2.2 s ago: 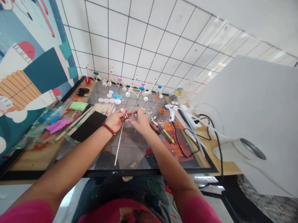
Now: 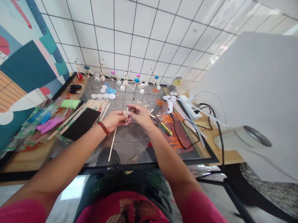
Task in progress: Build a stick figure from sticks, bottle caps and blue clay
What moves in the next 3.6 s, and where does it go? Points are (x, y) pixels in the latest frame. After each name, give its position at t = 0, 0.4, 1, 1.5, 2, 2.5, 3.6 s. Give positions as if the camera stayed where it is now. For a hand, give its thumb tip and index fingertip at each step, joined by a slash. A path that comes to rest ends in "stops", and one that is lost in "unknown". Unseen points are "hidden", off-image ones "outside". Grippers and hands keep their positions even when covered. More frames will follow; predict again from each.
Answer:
dark metal pliers: (132, 111) (132, 111) (132, 111) (132, 111) hidden hidden (139, 115)
long wooden stick: (113, 139) (113, 139) (110, 144) stops
right hand: (127, 114)/(125, 106) (125, 120)/(124, 102) (124, 123)/(124, 103) (124, 120)/(125, 101) (125, 126)/(124, 106) (125, 113)/(125, 113) (136, 122)/(139, 111)

